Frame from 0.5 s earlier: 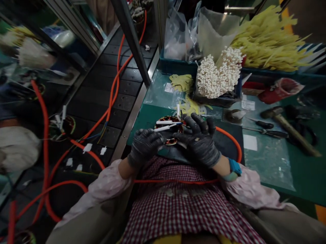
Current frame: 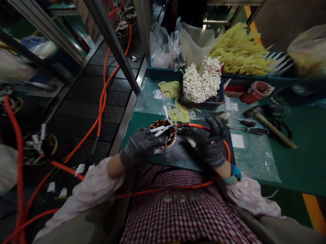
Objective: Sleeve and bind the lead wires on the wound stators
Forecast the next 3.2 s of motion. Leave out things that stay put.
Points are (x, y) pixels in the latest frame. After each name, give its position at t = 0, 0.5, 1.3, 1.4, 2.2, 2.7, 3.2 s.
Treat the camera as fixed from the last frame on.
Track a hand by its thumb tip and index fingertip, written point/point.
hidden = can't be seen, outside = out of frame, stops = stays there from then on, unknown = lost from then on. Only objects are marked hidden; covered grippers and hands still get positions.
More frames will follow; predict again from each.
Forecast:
wound stator with orange cable: (162, 134) (162, 129) (164, 127) (164, 126) (167, 131) stops
green curved circuit board: hidden (189, 144) (197, 144) (198, 138) (187, 128) (183, 122) (189, 124)
yellow curved insulation sheet: hidden hidden hidden hidden hidden (160, 103) (192, 126)
left hand: (163, 147)/(165, 141) (178, 140)/(185, 138) (181, 141)/(181, 142) (181, 139)/(181, 140) (167, 112)/(165, 111) (158, 104)/(155, 98) (173, 132)/(180, 131)
right hand: (186, 136)/(188, 128) (190, 147)/(191, 139) (200, 153)/(190, 145) (198, 142)/(193, 135) (192, 129)/(181, 133) (188, 118)/(177, 122) (196, 122)/(186, 122)

